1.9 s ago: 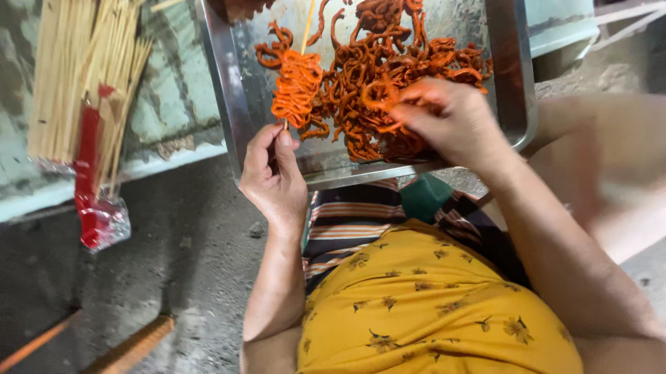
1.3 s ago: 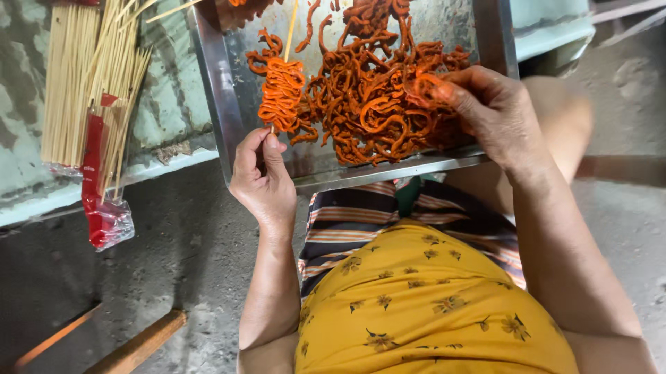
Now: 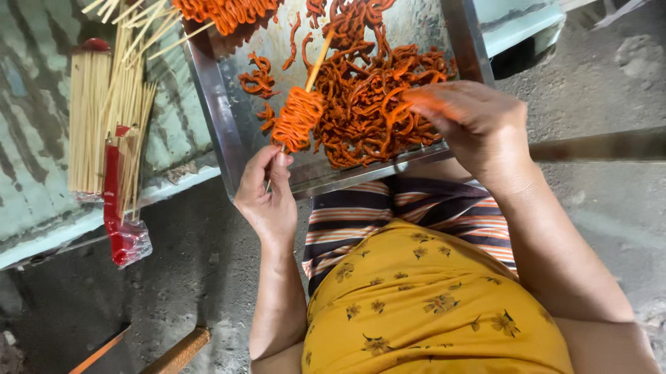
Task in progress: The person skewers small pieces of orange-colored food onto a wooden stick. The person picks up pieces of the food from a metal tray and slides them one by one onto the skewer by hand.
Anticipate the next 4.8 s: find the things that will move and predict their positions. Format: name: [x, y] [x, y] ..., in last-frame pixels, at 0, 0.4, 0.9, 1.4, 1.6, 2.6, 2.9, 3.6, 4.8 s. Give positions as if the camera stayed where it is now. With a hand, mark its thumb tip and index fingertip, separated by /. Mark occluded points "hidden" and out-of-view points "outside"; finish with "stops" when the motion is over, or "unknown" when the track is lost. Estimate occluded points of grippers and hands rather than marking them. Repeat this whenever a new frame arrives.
wooden skewer with coiled orange food: [300, 114] [347, 139] [347, 150] [347, 151] [347, 152] [334, 152] [345, 153] stops
long orange food strand: [401, 107] [418, 103] [415, 108] [411, 102] [407, 100] [400, 93] [409, 97] [404, 100] [400, 106]
left hand: [280, 155]/[277, 147] [314, 177]/[309, 173] [315, 185]/[309, 179] [315, 186]/[309, 181] [315, 187]/[309, 182] [303, 187]/[295, 180] [314, 186]/[306, 177] stops
right hand: [416, 110]/[417, 95] [421, 76]/[411, 66] [425, 91]/[419, 81] [426, 91]/[417, 79] [422, 91]/[417, 80] [426, 103]/[431, 91] [433, 84]/[429, 77] [421, 95]/[421, 84] [419, 95]/[412, 86]

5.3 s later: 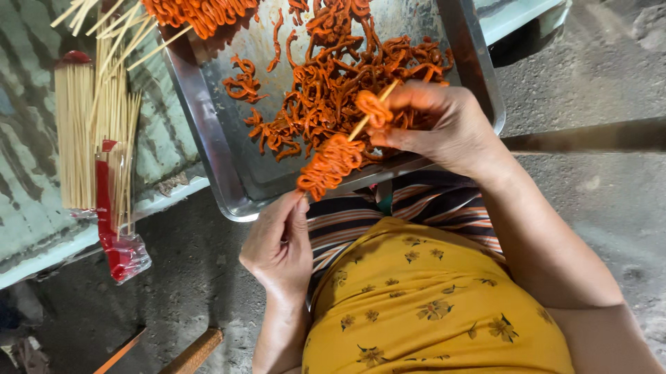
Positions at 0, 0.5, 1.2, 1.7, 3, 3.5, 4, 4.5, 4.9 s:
wooden skewer with coiled orange food: [334, 161] [333, 164] [336, 165] [332, 160] [348, 164] [346, 163] [347, 163] [348, 163] [342, 168]
long orange food strand: [375, 108] [381, 108] [387, 104] [387, 105] [390, 111] [386, 108] [390, 107] [392, 108] [391, 115]
left hand: [303, 201]/[295, 193] [300, 200]/[292, 194] [306, 201]/[297, 192] [299, 197]/[291, 189] [318, 206]/[307, 199] [314, 199]/[307, 193] [318, 201]/[310, 194] [317, 200]/[310, 193] [308, 205]/[304, 194]
right hand: [379, 143]/[375, 106] [428, 81]/[429, 74] [411, 73]/[407, 64] [422, 74]/[398, 72] [410, 101]/[403, 89] [425, 92]/[413, 90] [426, 91]/[418, 85] [427, 90]/[416, 85] [420, 103]/[416, 92]

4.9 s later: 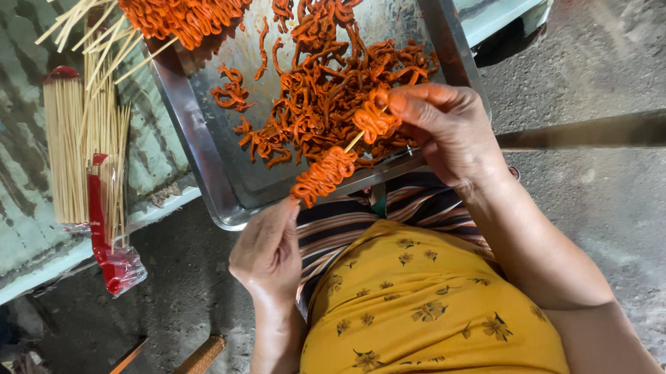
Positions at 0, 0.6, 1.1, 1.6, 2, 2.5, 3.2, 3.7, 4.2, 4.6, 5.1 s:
wooden skewer with coiled orange food: [329, 171] [342, 181] [328, 175] [326, 173] [327, 173] [332, 169] [336, 157] [281, 122] [264, 116] stops
long orange food strand: [376, 117] [391, 130] [373, 117] [370, 115] [370, 112] [373, 112] [356, 133] [288, 98] [268, 88] [266, 89] [267, 94]
long orange food strand: hidden hidden hidden hidden hidden hidden hidden [368, 99] [368, 99] [368, 106] [355, 104]
left hand: [296, 209]/[291, 199] [307, 217]/[297, 207] [297, 210]/[289, 204] [295, 211]/[286, 204] [298, 210]/[287, 204] [302, 207]/[292, 201] [310, 202]/[302, 193] [261, 178]/[256, 175] [255, 170]/[248, 167] stops
right hand: [404, 104]/[400, 93] [414, 99]/[370, 103] [407, 94]/[402, 81] [408, 97]/[406, 85] [403, 99]/[404, 86] [402, 94]/[391, 81] [380, 115]/[370, 106] [418, 75]/[419, 54] [378, 101]/[378, 74] [384, 102]/[385, 83] [369, 92]/[366, 75]

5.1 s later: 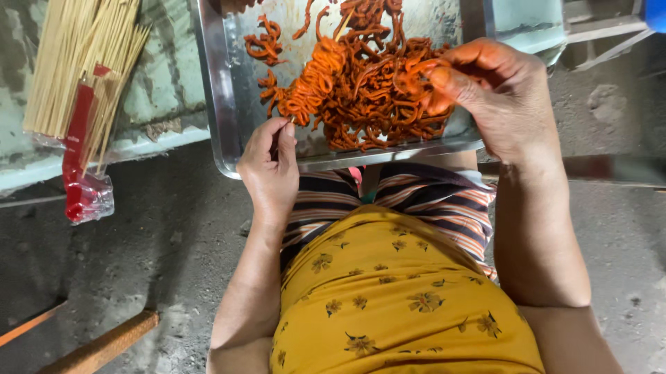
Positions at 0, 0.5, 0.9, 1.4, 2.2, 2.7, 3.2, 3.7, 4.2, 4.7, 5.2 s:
wooden skewer with coiled orange food: [314, 81] [322, 80] [324, 84] [351, 108] [380, 129] [377, 133] [348, 130] [291, 124] [367, 123] [370, 129] [372, 131]
long orange food strand: [328, 57] [336, 56] [338, 60] [371, 88] [405, 110] [403, 115] hidden hidden hidden hidden hidden
long orange food strand: [421, 85] [427, 91] [446, 96] [480, 82] [453, 81] [457, 87] [450, 71] [419, 75] [418, 83] [448, 77] [438, 82]
left hand: [291, 125]/[285, 122] [292, 128]/[287, 124] [295, 134]/[291, 128] [314, 147]/[308, 142] [337, 163]/[333, 151] [332, 167]/[331, 156] [307, 168]/[308, 165] [265, 144]/[260, 150] [326, 157]/[321, 150] [326, 166]/[321, 156] [328, 166]/[326, 156]
right hand: [442, 76]/[440, 62] [444, 105]/[444, 72] [477, 112]/[467, 78] [512, 80]/[520, 54] [473, 65]/[458, 50] [473, 71]/[461, 57] [465, 75]/[453, 59] [435, 75]/[422, 64] [418, 114]/[422, 91] [474, 71]/[471, 67] [464, 75]/[460, 65]

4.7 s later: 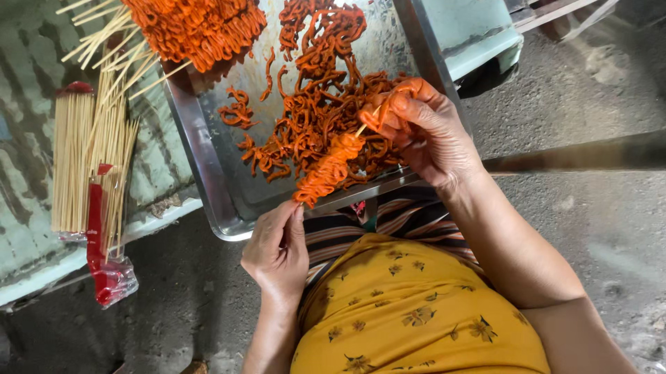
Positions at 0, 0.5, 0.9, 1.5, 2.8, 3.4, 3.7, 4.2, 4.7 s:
long orange food strand: [383, 109] [378, 113] [381, 113] [380, 114] [372, 126] [372, 117] [381, 121] [381, 122] [383, 133]
right hand: [401, 101]/[401, 95] [397, 103]/[393, 94] [398, 106]/[392, 98] [400, 104]/[397, 93] [386, 113]/[383, 101] [397, 100]/[383, 93] [401, 103]/[382, 103] [397, 106]/[386, 99] [390, 116]/[384, 106]

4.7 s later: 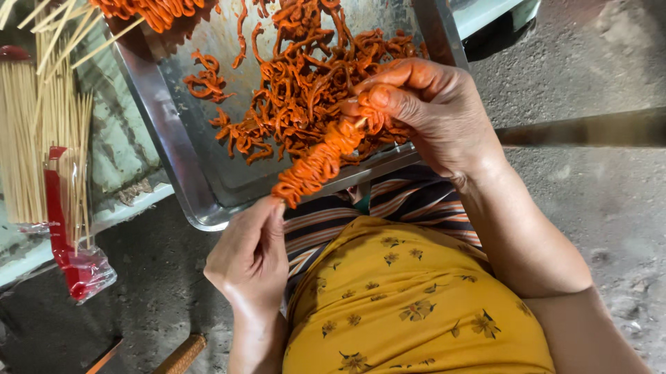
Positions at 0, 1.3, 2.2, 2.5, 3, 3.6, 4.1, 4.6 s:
wooden skewer with coiled orange food: [321, 161] [326, 151] [323, 155] [322, 158] [330, 152] [336, 147] [323, 131] [332, 114]
long orange food strand: [376, 115] [368, 94] [363, 96] [362, 99] [371, 100] [359, 112] [343, 93] [351, 77]
left hand: [281, 207]/[273, 197] [291, 199]/[284, 190] [287, 202]/[278, 195] [286, 206]/[276, 198] [293, 200]/[283, 195] [300, 199]/[290, 193] [289, 184]/[282, 180] [295, 177]/[290, 169]
right hand: [383, 95]/[376, 83] [403, 73]/[387, 60] [395, 87]/[390, 71] [388, 102]/[390, 78] [390, 76]/[361, 66] [377, 96]/[350, 79] [353, 123]/[345, 84] [340, 143]/[324, 88]

